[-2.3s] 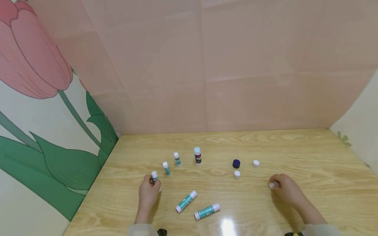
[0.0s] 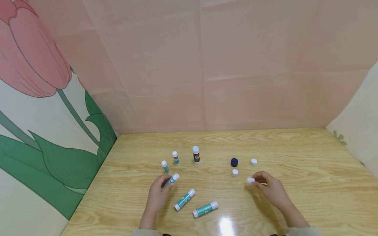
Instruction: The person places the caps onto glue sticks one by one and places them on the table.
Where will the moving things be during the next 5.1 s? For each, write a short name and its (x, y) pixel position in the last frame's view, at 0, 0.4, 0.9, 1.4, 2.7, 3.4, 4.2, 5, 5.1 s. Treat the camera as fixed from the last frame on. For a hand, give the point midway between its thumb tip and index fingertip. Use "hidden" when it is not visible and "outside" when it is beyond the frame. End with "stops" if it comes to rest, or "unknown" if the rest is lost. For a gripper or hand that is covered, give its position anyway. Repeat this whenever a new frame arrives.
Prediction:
teal and white glue stick: (170, 182) (173, 182) (178, 183) (181, 185) (186, 187) (189, 188) (191, 190) (195, 191) (196, 191)
white glue stick cap: (251, 180) (249, 181) (247, 182) (244, 182) (242, 183) (239, 183) (237, 184) stops
left hand: (183, 180) (186, 180) (192, 181) (195, 183) (199, 184) (202, 186) (205, 189) (209, 190) (209, 190)
right hand: (261, 180) (259, 180) (256, 181) (254, 181) (252, 182) (250, 183) (248, 184) (245, 185) (244, 185)

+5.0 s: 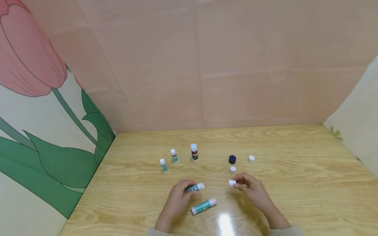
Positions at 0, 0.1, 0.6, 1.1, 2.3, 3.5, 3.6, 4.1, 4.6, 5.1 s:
teal and white glue stick: (193, 189) (194, 189) (196, 189) (197, 190) (202, 192) (205, 193) stops
white glue stick cap: (232, 182) (232, 182) (231, 182) (229, 183) (225, 187) (221, 190) stops
left hand: (207, 187) (208, 187) (209, 188) (211, 189) (216, 191) (219, 193) stops
right hand: (243, 182) (242, 182) (241, 183) (240, 183) (235, 187) (231, 189) stops

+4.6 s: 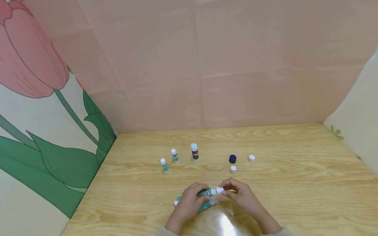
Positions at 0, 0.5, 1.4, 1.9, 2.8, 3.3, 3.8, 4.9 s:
teal and white glue stick: (207, 193) (208, 193) (209, 195) (209, 195) (209, 195) (208, 193) (204, 190) (189, 183)
white glue stick cap: (220, 190) (219, 191) (219, 192) (218, 193) (217, 193) (217, 191) (212, 188) (196, 180)
right hand: (230, 190) (230, 190) (229, 191) (229, 192) (228, 192) (227, 191) (230, 189) (238, 182)

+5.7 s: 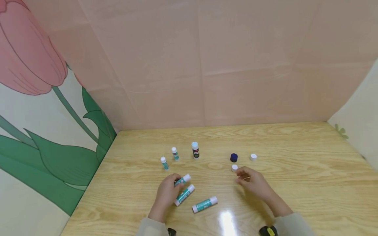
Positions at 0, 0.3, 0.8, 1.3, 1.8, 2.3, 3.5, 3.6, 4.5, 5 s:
white glue stick cap: (234, 168) (234, 168) (234, 168) (234, 168) (234, 168) (235, 168) (235, 170) (235, 170) (236, 175) (236, 176)
left hand: (193, 181) (190, 182) (189, 184) (187, 185) (187, 184) (187, 184) (181, 177) (179, 176) (173, 168) (173, 164)
right hand: (246, 176) (246, 176) (247, 175) (246, 173) (246, 170) (245, 169) (242, 170) (242, 171) (244, 176) (244, 177)

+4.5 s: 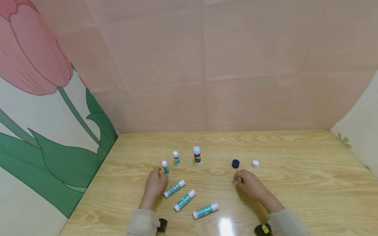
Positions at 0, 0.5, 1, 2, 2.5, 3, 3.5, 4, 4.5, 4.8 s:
teal and white glue stick: (165, 167) (165, 167) (165, 167) (165, 167) (165, 169) (168, 170) (174, 169) (178, 172) (180, 174) (181, 175)
white glue stick cap: (238, 181) (238, 182) (233, 185) (229, 186) (228, 187) (229, 187) (228, 185) (227, 184) stops
left hand: (174, 171) (174, 168) (175, 167) (176, 167) (176, 168) (178, 170) (186, 170) (190, 171) (193, 173) (194, 174)
right hand: (245, 182) (245, 183) (241, 184) (238, 186) (237, 186) (238, 187) (237, 185) (237, 184) stops

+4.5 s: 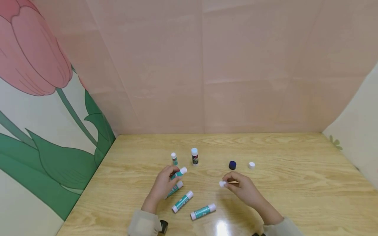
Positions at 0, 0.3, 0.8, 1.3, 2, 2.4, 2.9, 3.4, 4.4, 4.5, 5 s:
teal and white glue stick: (178, 174) (180, 176) (185, 178) (189, 182) (193, 184) (194, 184) (196, 185) (197, 187) (201, 190) stops
white glue stick cap: (223, 184) (222, 182) (220, 182) (220, 183) (219, 184) (218, 184) (218, 185) (216, 185) (215, 187) stops
left hand: (191, 174) (192, 175) (197, 178) (203, 182) (206, 184) (207, 184) (209, 185) (210, 187) (214, 190) stops
right hand: (233, 183) (232, 182) (231, 182) (231, 183) (230, 184) (229, 184) (229, 185) (227, 184) (226, 186) stops

